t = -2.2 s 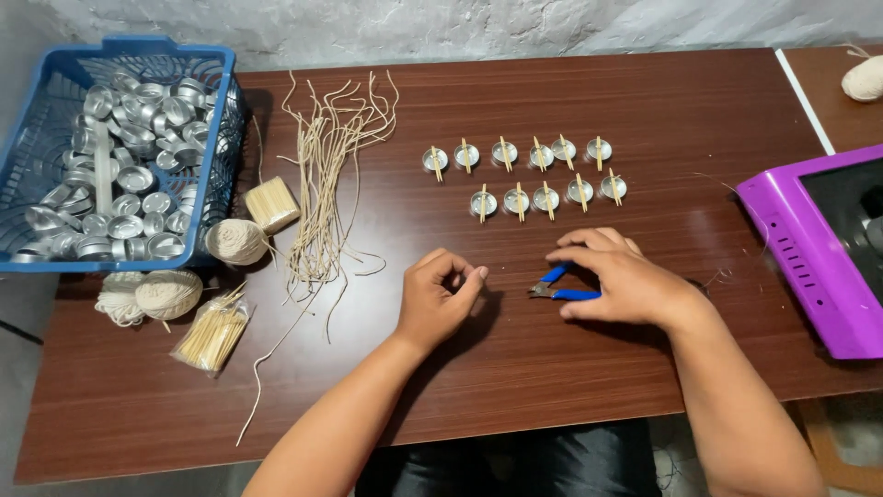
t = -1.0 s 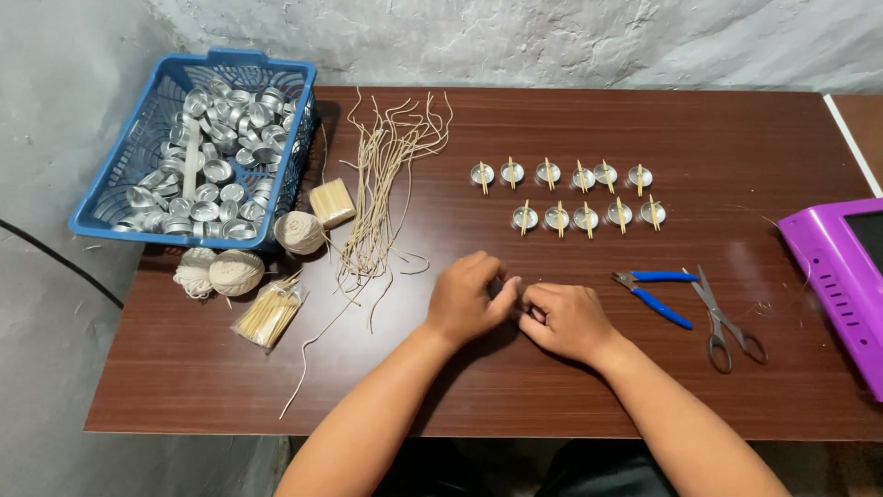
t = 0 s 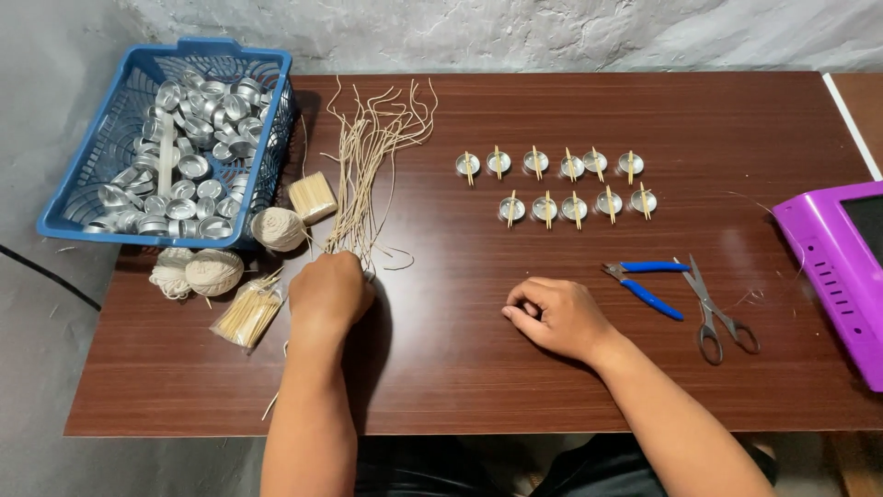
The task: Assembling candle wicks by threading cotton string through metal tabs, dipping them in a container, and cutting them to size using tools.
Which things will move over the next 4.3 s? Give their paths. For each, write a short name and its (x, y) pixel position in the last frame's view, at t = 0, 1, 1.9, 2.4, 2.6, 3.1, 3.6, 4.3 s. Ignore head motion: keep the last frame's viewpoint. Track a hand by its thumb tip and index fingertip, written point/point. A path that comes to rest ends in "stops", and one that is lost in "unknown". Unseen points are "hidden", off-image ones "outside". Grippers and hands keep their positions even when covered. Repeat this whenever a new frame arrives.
length of waxed wick string: (305, 142) (305, 142) (305, 142) (305, 142) (311, 131) (330, 100) (354, 59) (546, 293)
left hand: (362, 289)/(350, 285) (404, 273)/(402, 264) (411, 241)/(404, 249) (375, 194)/(355, 207) (333, 161)/(330, 159) (306, 159)/(301, 155) (359, 81)/(373, 70) (523, 327)/(524, 325)
right hand: (511, 309)/(510, 306) (512, 311)/(509, 306) (510, 311)/(507, 306) (511, 312)/(508, 306) (510, 312)/(509, 306) (512, 317)/(512, 309) (509, 315)/(513, 311) (559, 271)/(544, 277)

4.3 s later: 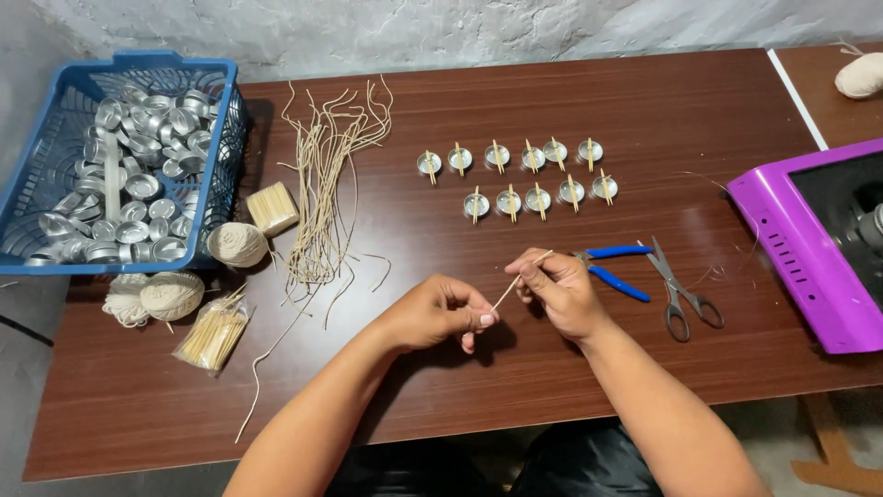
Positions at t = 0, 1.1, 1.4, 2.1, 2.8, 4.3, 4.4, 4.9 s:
black-handled scissors: (673, 286) (673, 286) (673, 286) (690, 336) (717, 358) (489, 331) stops
length of waxed wick string: (510, 287) (481, 283) (481, 288) (478, 305) (485, 291) (477, 290) stops
left hand: (492, 322)/(494, 319) (481, 288)/(492, 304) (476, 292)/(496, 299) (483, 300)/(494, 307) (484, 290)/(491, 305) (479, 292)/(481, 304) stops
right hand: (523, 263)/(509, 271) (686, 258)/(670, 252) (685, 327)/(700, 299) (726, 353)/(728, 315) (758, 369)/(699, 316) (504, 369)/(502, 346) stops

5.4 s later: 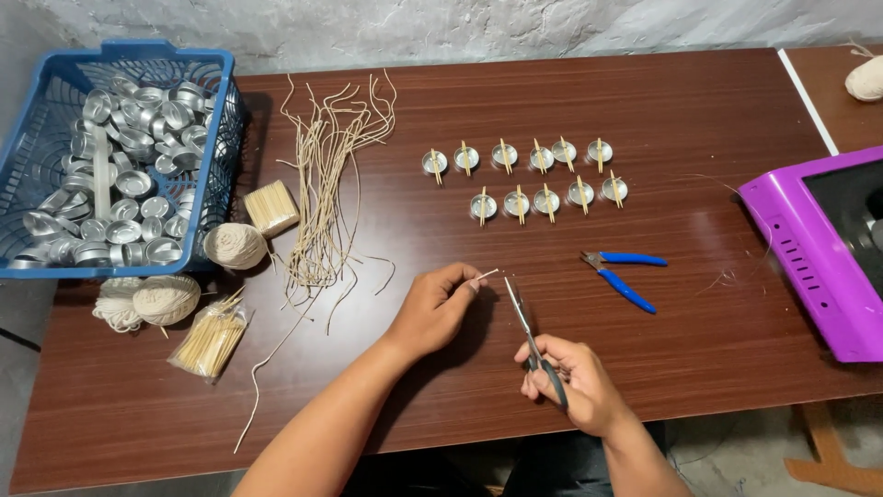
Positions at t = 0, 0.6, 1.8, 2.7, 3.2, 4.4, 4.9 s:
length of waxed wick string: (476, 279) (489, 286) (490, 298) (482, 290) (493, 292) (500, 301) (500, 302)
left hand: (477, 281)/(486, 293) (481, 287)/(487, 307) (488, 297)/(476, 317) (477, 290)/(475, 308) (486, 291)/(492, 306) (497, 300)/(496, 319) (497, 302)/(497, 320)
right hand: (530, 371)/(518, 363) (521, 374)/(516, 357) (516, 375)/(514, 368) (518, 367)/(515, 363) (518, 384)/(515, 368) (512, 378)/(512, 369) (514, 375)/(512, 368)

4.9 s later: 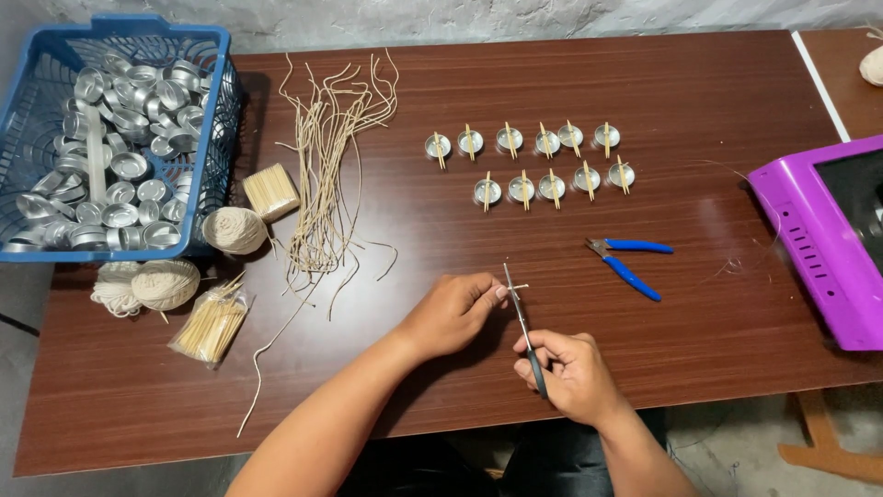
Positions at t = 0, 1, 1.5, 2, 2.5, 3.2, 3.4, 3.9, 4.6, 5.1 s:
black-handled scissors: (527, 338) (525, 334) (524, 334) (526, 335) (563, 328) (564, 344) (565, 335) (590, 313) (614, 327) (554, 336)
length of waxed wick string: (505, 290) (502, 289) (503, 289) (485, 276) (477, 275) (492, 292) (481, 276) (490, 274) (541, 327) (519, 286)
left hand: (502, 289)/(501, 308) (500, 289)/(492, 309) (501, 289)/(501, 309) (481, 273)/(475, 298) (483, 297)/(494, 285) (513, 304)/(519, 301) (483, 281)/(486, 283) (483, 274)/(499, 286) (528, 327)/(528, 334) (507, 291)/(510, 298)
right hand: (518, 362)/(516, 355) (518, 360)/(518, 359) (517, 361)/(519, 358) (522, 359)/(520, 363) (596, 345)/(553, 366) (603, 360)/(556, 383) (606, 355)/(559, 374) (590, 357)/(557, 333) (565, 330)/(579, 318) (533, 371)/(535, 343)

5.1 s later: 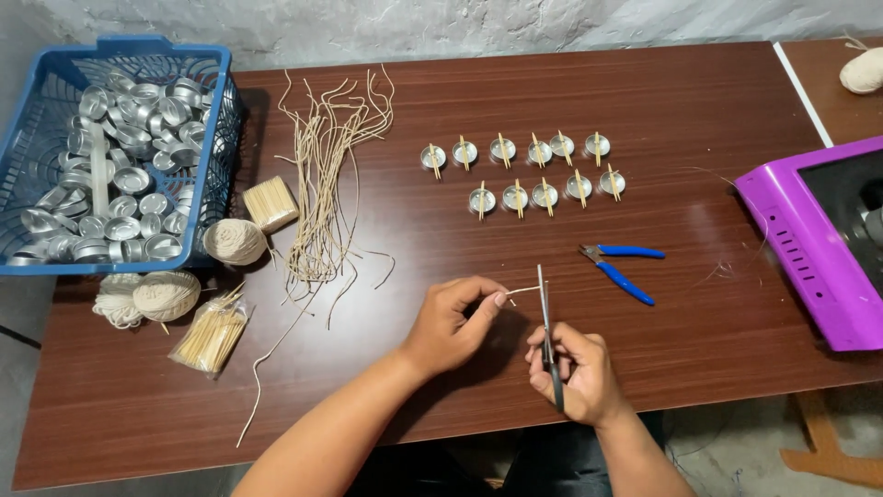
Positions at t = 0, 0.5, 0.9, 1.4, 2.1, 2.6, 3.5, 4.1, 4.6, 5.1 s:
black-handled scissors: (549, 340) (532, 341) (532, 342) (530, 341) (529, 336) (541, 340) (597, 328) (600, 326) (536, 345) (531, 342)
length of waxed wick string: (513, 291) (511, 303) (512, 302) (509, 303) (487, 281) (488, 278) (530, 339) (536, 331) (514, 298) (513, 302)
left hand: (502, 297)/(504, 303) (503, 306)/(500, 311) (507, 305)/(505, 310) (505, 306)/(505, 311) (481, 283)/(482, 292) (489, 281)/(493, 286) (529, 352)/(516, 331) (522, 332)/(522, 338) (507, 301)/(507, 306) (505, 308)/(501, 312)
right hand: (528, 375)/(531, 348) (520, 374)/(523, 362) (519, 375)/(524, 365) (518, 372)/(523, 364) (521, 362)/(527, 364) (541, 366)/(534, 365) (547, 343)/(562, 320) (554, 331)/(571, 318) (525, 385)/(524, 362) (518, 375)/(522, 364)

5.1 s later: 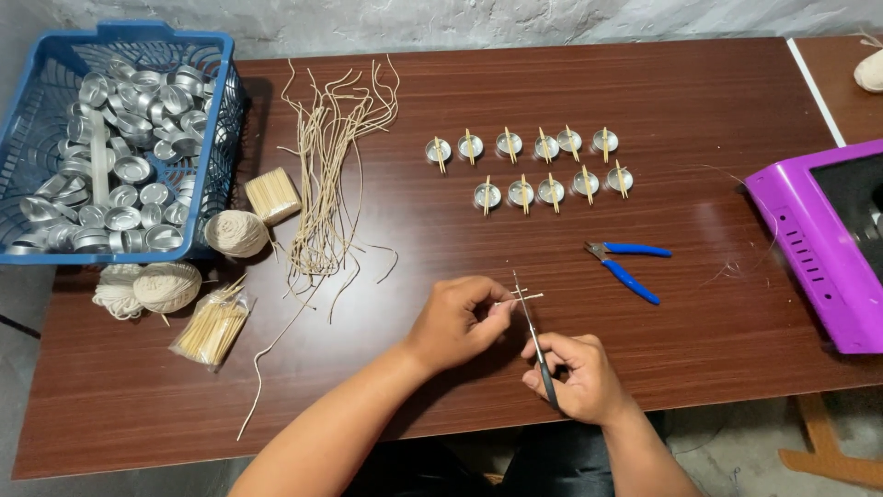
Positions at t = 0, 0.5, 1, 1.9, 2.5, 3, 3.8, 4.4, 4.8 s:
black-handled scissors: (535, 340) (534, 339) (539, 338) (535, 338) (532, 337) (530, 335) (544, 346) (542, 343) (554, 330)
length of waxed wick string: (519, 300) (515, 297) (515, 293) (516, 295) (511, 293) (506, 291) (497, 279) (479, 255) (450, 236)
left hand: (510, 306)/(506, 309) (509, 303)/(505, 309) (491, 294)/(498, 300) (511, 300)/(510, 301) (504, 295)/(505, 298) (499, 295)/(500, 298) (499, 279)/(495, 287) (477, 258)/(477, 264) (450, 242)/(451, 250)
right hand: (522, 373)/(526, 361) (523, 372)/(529, 364) (527, 368)/(531, 363) (524, 371)/(528, 364) (523, 365)/(528, 365) (520, 361)/(528, 366) (553, 385)/(539, 380) (548, 380)/(535, 376) (557, 366)/(538, 359)

